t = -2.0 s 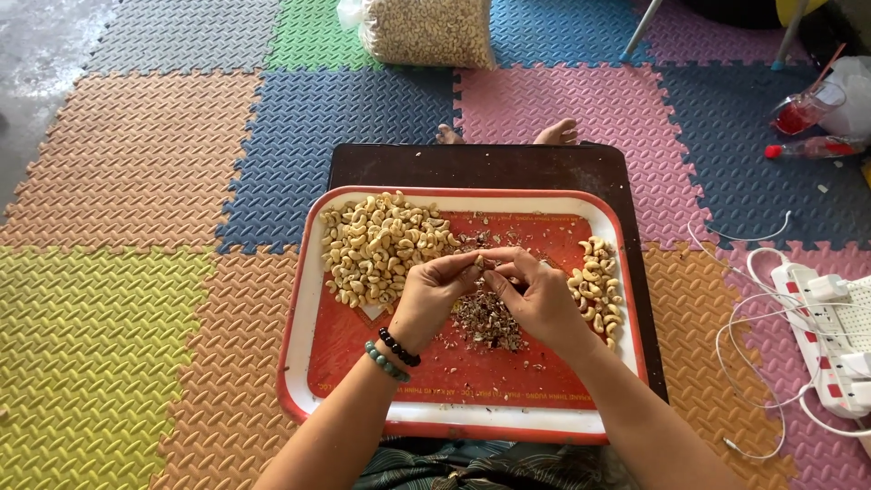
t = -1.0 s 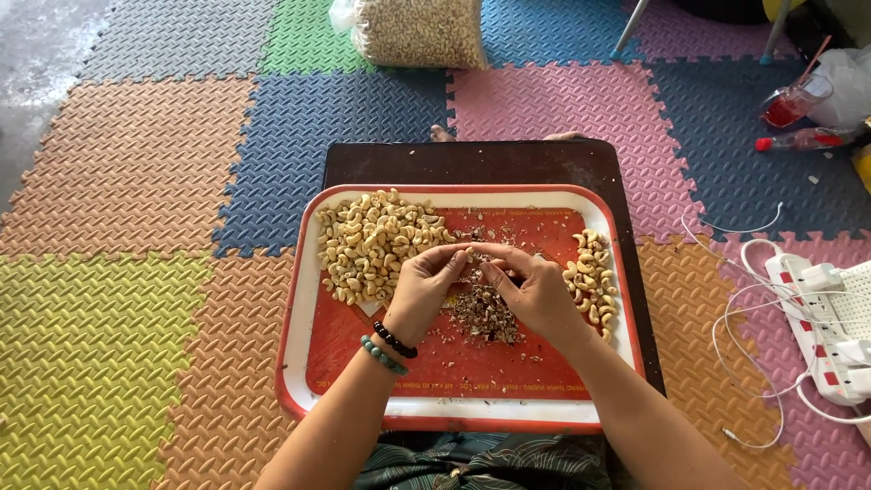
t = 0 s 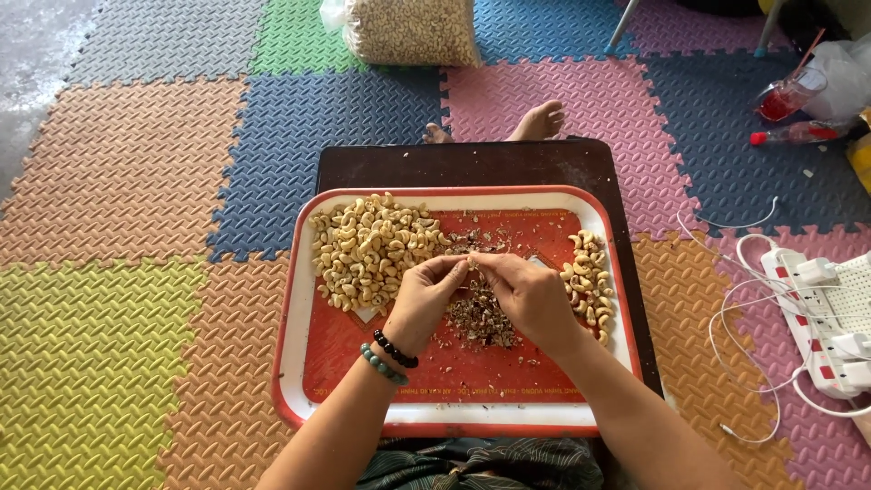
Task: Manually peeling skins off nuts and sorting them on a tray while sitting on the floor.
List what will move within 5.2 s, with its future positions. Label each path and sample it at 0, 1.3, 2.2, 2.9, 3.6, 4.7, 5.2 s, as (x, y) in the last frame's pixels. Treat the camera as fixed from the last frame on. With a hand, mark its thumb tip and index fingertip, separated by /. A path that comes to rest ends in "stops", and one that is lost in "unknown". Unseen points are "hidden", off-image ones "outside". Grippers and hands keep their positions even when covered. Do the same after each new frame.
small black-handled peeling knife: hidden (511, 275) (582, 248) (553, 259) (514, 277) hidden hidden
cashew nut: hidden hidden hidden (501, 275) (471, 251) (475, 253) (473, 261)
left hand: (464, 264)/(471, 260) (471, 277)/(470, 268) (432, 254)/(449, 239) (485, 276)/(499, 264) (466, 261)/(466, 238) (471, 265)/(471, 245) (476, 265)/(472, 251)
right hand: (483, 267)/(472, 261) (477, 286)/(480, 231) (554, 269)/(558, 223) (508, 274)/(516, 224) (486, 273)/(477, 246) (484, 269)/(476, 243) (492, 269)/(474, 248)

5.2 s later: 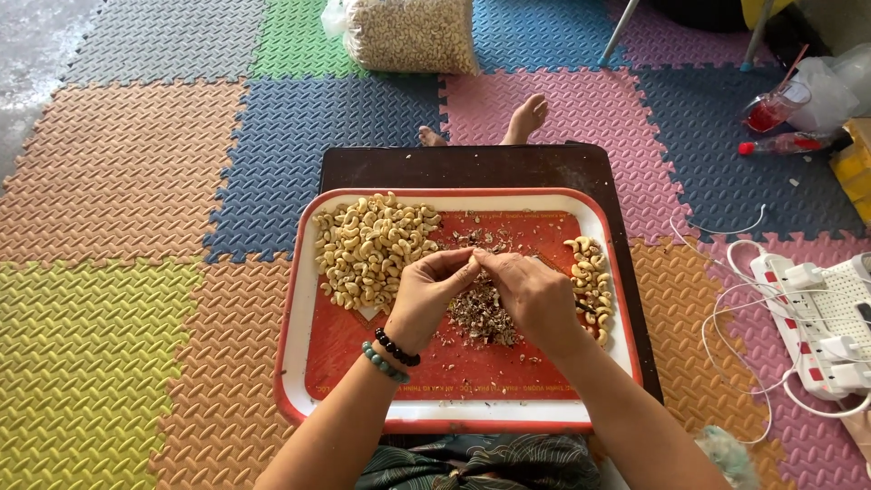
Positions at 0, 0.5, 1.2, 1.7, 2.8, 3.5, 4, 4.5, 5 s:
small black-handled peeling knife: hidden (578, 255) (523, 265) (514, 276) (517, 275) (517, 277) stops
cashew nut: hidden hidden (489, 264) (472, 257) stops
left hand: (476, 264)/(472, 251) (428, 243)/(424, 217) (481, 274)/(487, 252) (465, 260)/(471, 247) (459, 259)/(469, 250) (469, 266)/(474, 255) (469, 265)/(474, 259) (462, 258)/(467, 248) (460, 256)/(469, 250)
right hand: (492, 268)/(475, 247) (551, 274)/(551, 223) (487, 268)/(495, 224) (487, 273)/(478, 248) (490, 267)/(479, 247) (490, 264)/(479, 250) (487, 265)/(478, 256) (485, 270)/(473, 257) (485, 273)/(471, 266)

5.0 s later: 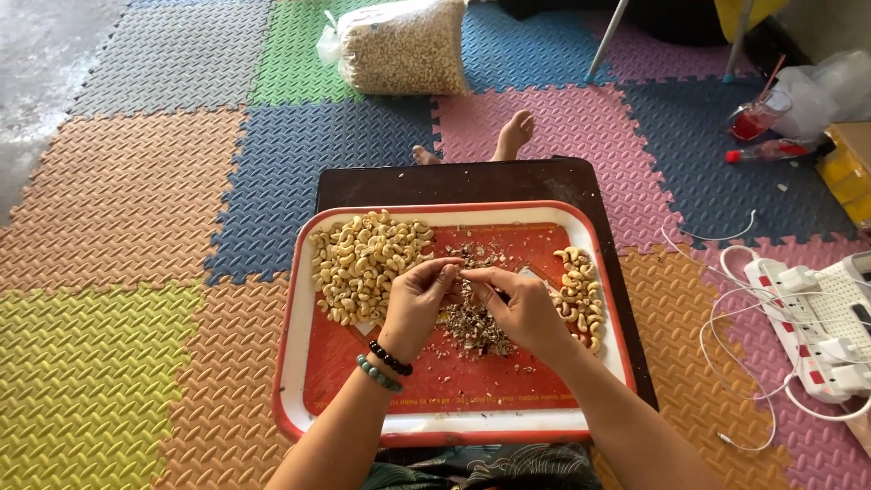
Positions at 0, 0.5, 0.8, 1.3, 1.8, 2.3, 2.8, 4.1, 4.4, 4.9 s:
right hand: (472, 284)/(458, 277) (472, 278)/(462, 266) (468, 283)/(462, 261) (471, 282)/(461, 264) (473, 282)/(462, 261) (469, 284)/(460, 262) (472, 281)/(464, 255) (469, 286)/(462, 263) stops

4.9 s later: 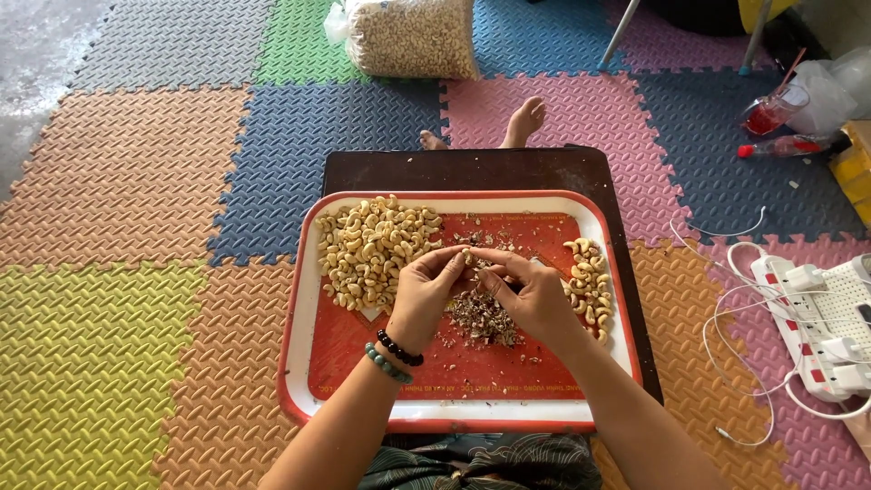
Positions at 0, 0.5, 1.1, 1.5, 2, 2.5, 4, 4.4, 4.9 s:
small black-handled peeling knife: (509, 278) (537, 281) (564, 284) (506, 263) (506, 269) stops
cashew nut: hidden hidden hidden (483, 270) (460, 249) (466, 248) stops
left hand: (460, 255)/(466, 248) (462, 259)/(467, 254) (454, 265)/(465, 250) (477, 274)/(486, 264) (457, 260)/(458, 239) (459, 259)/(460, 237) (464, 258)/(464, 242) (464, 262)/(462, 241) (468, 263)/(465, 251)
right hand: (482, 274)/(475, 252) (507, 260)/(497, 243) (550, 293)/(533, 255) (487, 276)/(469, 234) (473, 263)/(462, 238) (480, 259)/(467, 242) (478, 261)/(465, 241) (479, 266)/(470, 242) (477, 262)/(467, 250)

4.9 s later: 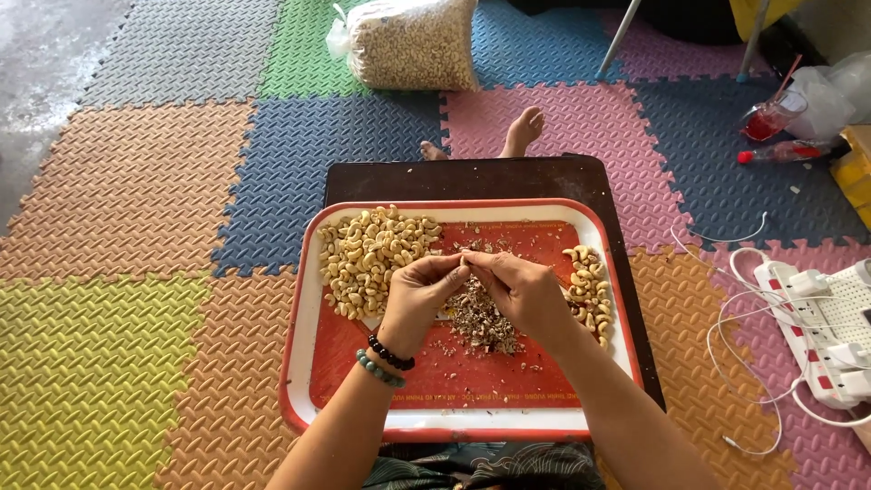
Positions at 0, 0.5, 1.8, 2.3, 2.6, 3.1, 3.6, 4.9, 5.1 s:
small black-handled peeling knife: (504, 281) (502, 281) (504, 274) (566, 252) (573, 289) (508, 278) (505, 257) (510, 260) (514, 263)
cashew nut: hidden hidden hidden hidden (445, 262) (487, 281) (469, 269) stops
left hand: (464, 271)/(462, 259) (457, 266)/(457, 248) (463, 268)/(456, 260) (428, 257)/(429, 246) (441, 266)/(450, 257) (481, 292)/(488, 276) (470, 283)/(469, 256) (468, 281)/(466, 271) (469, 283)/(467, 275)
right hand: (473, 270)/(463, 258) (473, 276)/(462, 253) (477, 269)/(466, 257) (535, 251)/(532, 211) (553, 299)/(532, 258) (490, 293)/(476, 249) (462, 275)/(476, 220) (469, 275)/(480, 226) (470, 281)/(480, 229)

